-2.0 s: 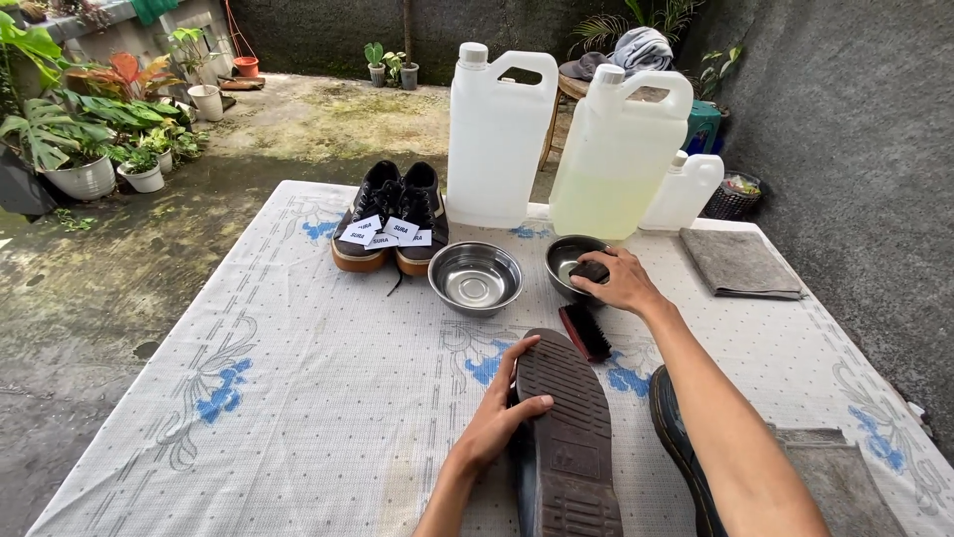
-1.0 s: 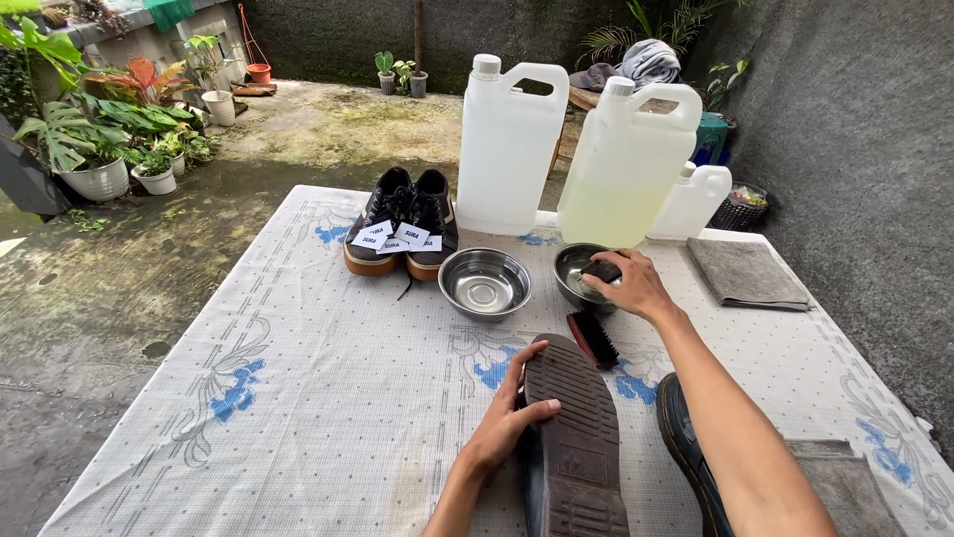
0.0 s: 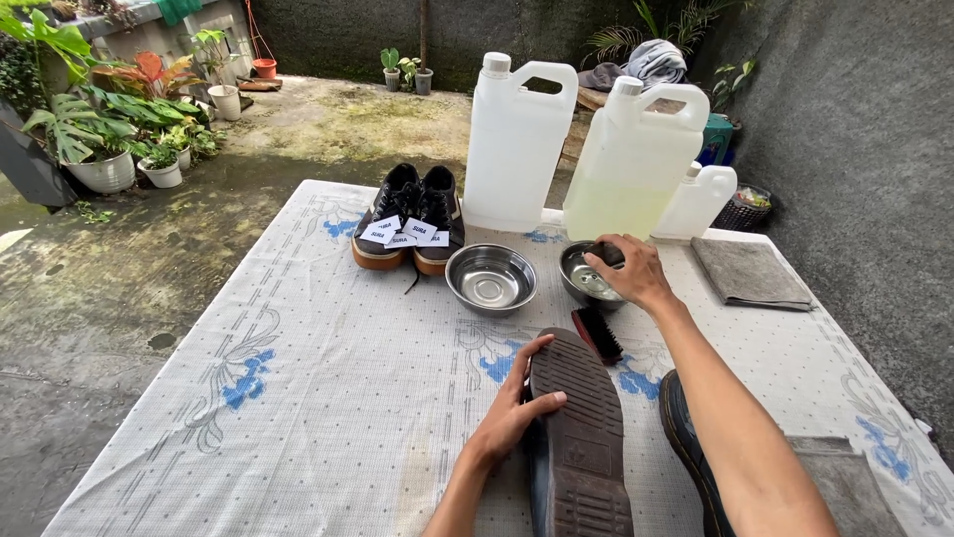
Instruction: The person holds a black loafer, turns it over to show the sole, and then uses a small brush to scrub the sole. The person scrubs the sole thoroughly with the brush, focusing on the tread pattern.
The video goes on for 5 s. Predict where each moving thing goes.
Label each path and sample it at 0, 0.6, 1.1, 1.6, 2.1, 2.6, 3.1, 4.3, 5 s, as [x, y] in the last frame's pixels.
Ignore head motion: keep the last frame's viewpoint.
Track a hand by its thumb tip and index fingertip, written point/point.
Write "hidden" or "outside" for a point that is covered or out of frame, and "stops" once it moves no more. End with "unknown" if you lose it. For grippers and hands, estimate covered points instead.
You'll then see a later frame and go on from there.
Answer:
black loafer with brown sole: [577, 439] [577, 436] [585, 437] [581, 447] [586, 449] [580, 460] [582, 456] [578, 455] [592, 507]
small dark scrub brush with pale bristles: [605, 255] [609, 259] [606, 259] [613, 254] [638, 253] [630, 246] [620, 226] [644, 274] [627, 489]
left hand: [560, 396]/[553, 341] [566, 401]/[553, 343] [578, 407]/[563, 345] [567, 400]/[553, 342] [564, 392]/[557, 337] [546, 380]/[537, 325] [550, 377]/[542, 322] [521, 367]/[537, 325] [554, 383]/[580, 325]
right hand: [586, 256]/[595, 243] [585, 274]/[596, 242] [588, 266]/[601, 239] [595, 259]/[614, 239] [628, 248]/[629, 237] [608, 240]/[627, 234] [596, 227]/[620, 209] [661, 255]/[647, 259] outside/[584, 480]

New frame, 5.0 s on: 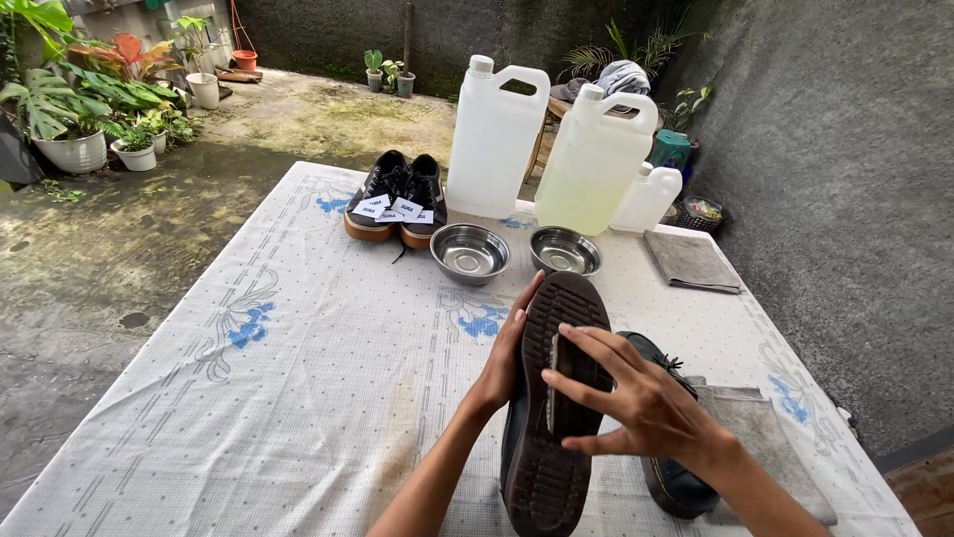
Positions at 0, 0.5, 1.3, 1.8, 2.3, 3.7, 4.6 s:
black loafer with brown sole: [549, 406] [555, 420] [575, 427] [563, 424] [570, 429] [569, 424] [561, 422]
small dark scrub brush with pale bristles: [575, 385] [585, 336] [611, 289] [571, 382] [613, 301] [605, 298] [595, 384]
left hand: [522, 309]/[544, 269] [529, 320]/[555, 281] [543, 326]/[568, 286] [541, 328]/[572, 288] [542, 326]/[568, 288] [533, 323]/[555, 285] [557, 362]/[572, 302]
right hand: [557, 444]/[543, 379] [565, 387]/[555, 323] [580, 334]/[590, 271] [544, 443]/[534, 377] [585, 348]/[594, 284] [577, 347]/[580, 276] [568, 438]/[564, 366]

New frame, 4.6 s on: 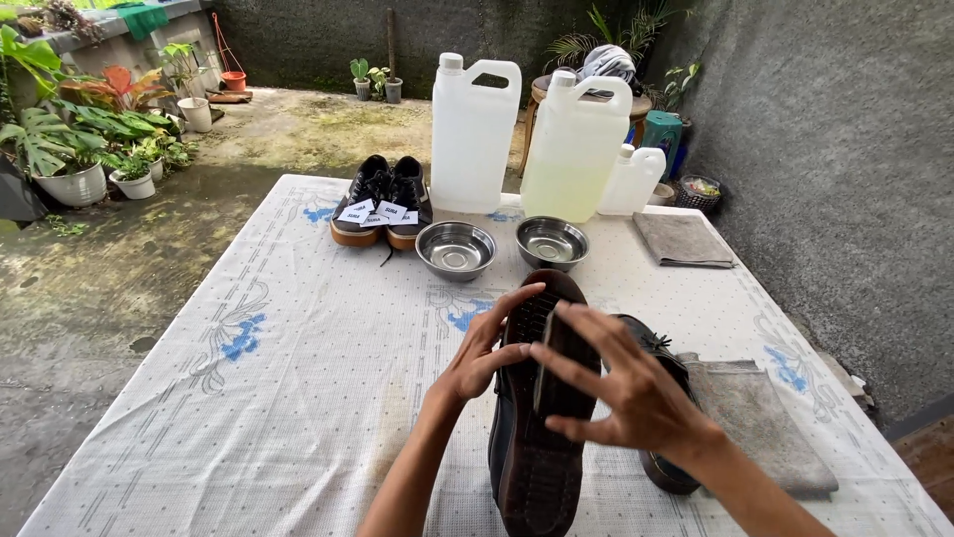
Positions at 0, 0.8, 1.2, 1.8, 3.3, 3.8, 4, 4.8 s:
black loafer with brown sole: [538, 406] [521, 416] [528, 426] [533, 431] [534, 458] [533, 453] [530, 455] [522, 463]
small dark scrub brush with pale bristles: [566, 365] [564, 392] [547, 359] [523, 339] [568, 317] [579, 329] [546, 348] [566, 340]
left hand: [530, 347]/[543, 287] [503, 384]/[530, 284] [510, 393]/[545, 265] [493, 385]/[520, 245] [530, 465]/[527, 278] [527, 465]/[521, 275] [520, 467]/[526, 290] [533, 505]/[531, 314]
right hand: [545, 420]/[534, 349] [534, 441]/[550, 370] [528, 413]/[513, 343] [482, 382]/[503, 305] [520, 322]/[581, 290] [536, 328]/[590, 303] [504, 359]/[563, 316] [523, 339]/[577, 313]

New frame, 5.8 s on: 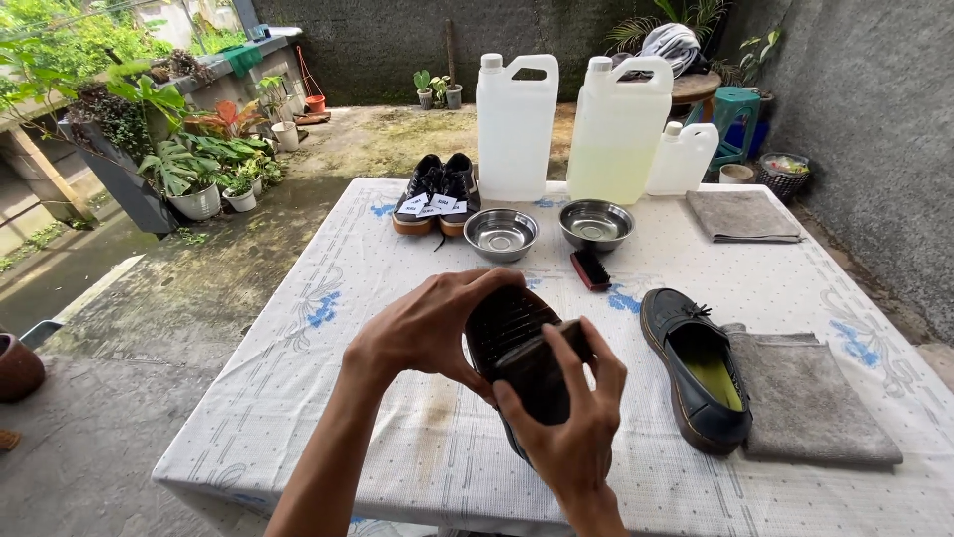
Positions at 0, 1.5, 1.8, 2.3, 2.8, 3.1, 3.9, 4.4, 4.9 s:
black loafer with brown sole: [525, 376] [585, 421] [584, 425] [588, 423] [593, 422] [591, 421] stops
small dark scrub brush with pale bristles: [543, 362] [557, 385] [538, 374] [501, 395] [517, 384] [536, 387] [556, 396] [559, 409] [547, 423]
left hand: [504, 397]/[523, 287] [515, 447]/[521, 350] [511, 450]/[516, 354] [510, 427]/[513, 354] [517, 438]/[516, 356] [518, 444]/[521, 352] stops
right hand: [502, 384]/[548, 330] [525, 415]/[549, 360] [506, 401]/[533, 345] [473, 431]/[486, 369] [490, 413]/[504, 351] [506, 414]/[525, 354] [527, 428]/[567, 348] [533, 444]/[561, 358] [522, 466]/[544, 380]

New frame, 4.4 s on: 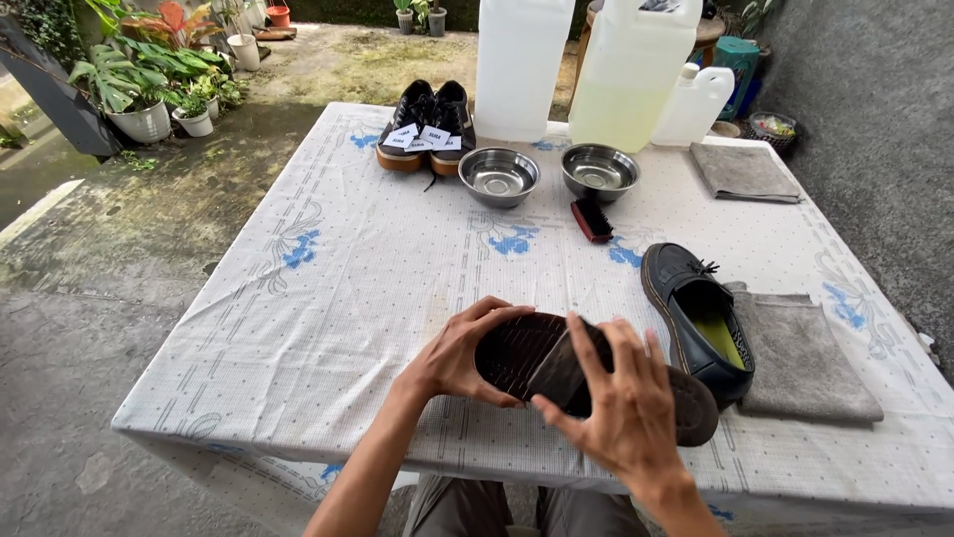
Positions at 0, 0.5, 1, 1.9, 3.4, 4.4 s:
small dark scrub brush with pale bristles: [568, 367] [555, 381] [564, 362] [551, 374] [614, 339] [635, 346]
right hand: [538, 402]/[573, 314] [525, 424]/[554, 336] [534, 394]/[568, 309] [524, 427]/[542, 331] [585, 376]/[605, 307] [603, 380]/[626, 310]

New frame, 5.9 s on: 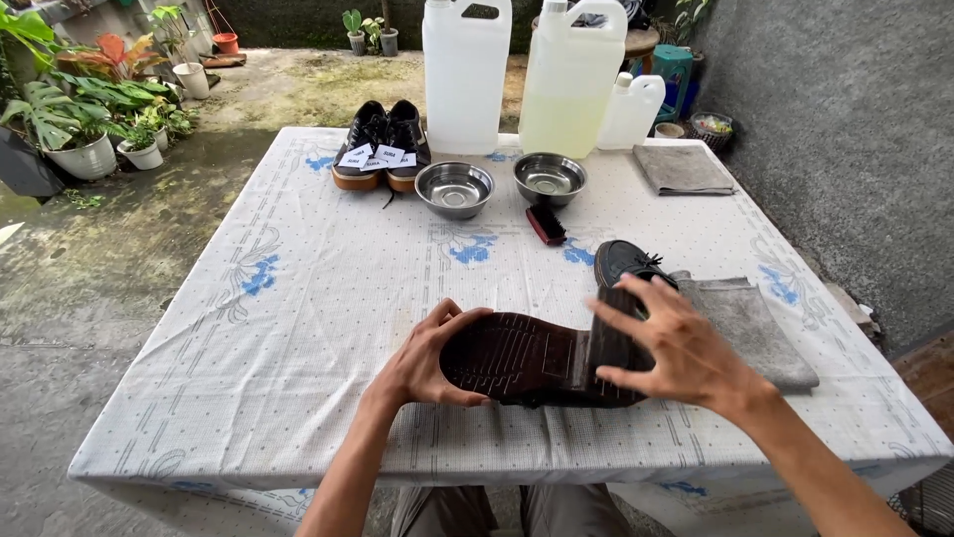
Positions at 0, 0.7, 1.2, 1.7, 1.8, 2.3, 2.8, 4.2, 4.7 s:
small dark scrub brush with pale bristles: [614, 337] [611, 371] [617, 355] [612, 372] [626, 343] [586, 358] [586, 363] [622, 376] [611, 368]
left hand: [481, 408]/[488, 311] [485, 404]/[489, 310] [514, 397]/[512, 309] [518, 408]/[524, 318] [516, 409]/[521, 317] [522, 410]/[527, 320] [525, 406]/[532, 315] [526, 401]/[520, 310] [528, 410]/[509, 316]
right hand: [600, 381]/[588, 307] [594, 418]/[586, 341] [600, 397]/[602, 320] [594, 421]/[587, 343] [606, 387]/[611, 312] [573, 409]/[561, 334] [576, 418]/[558, 340] [606, 424]/[603, 343] [570, 385]/[620, 335]

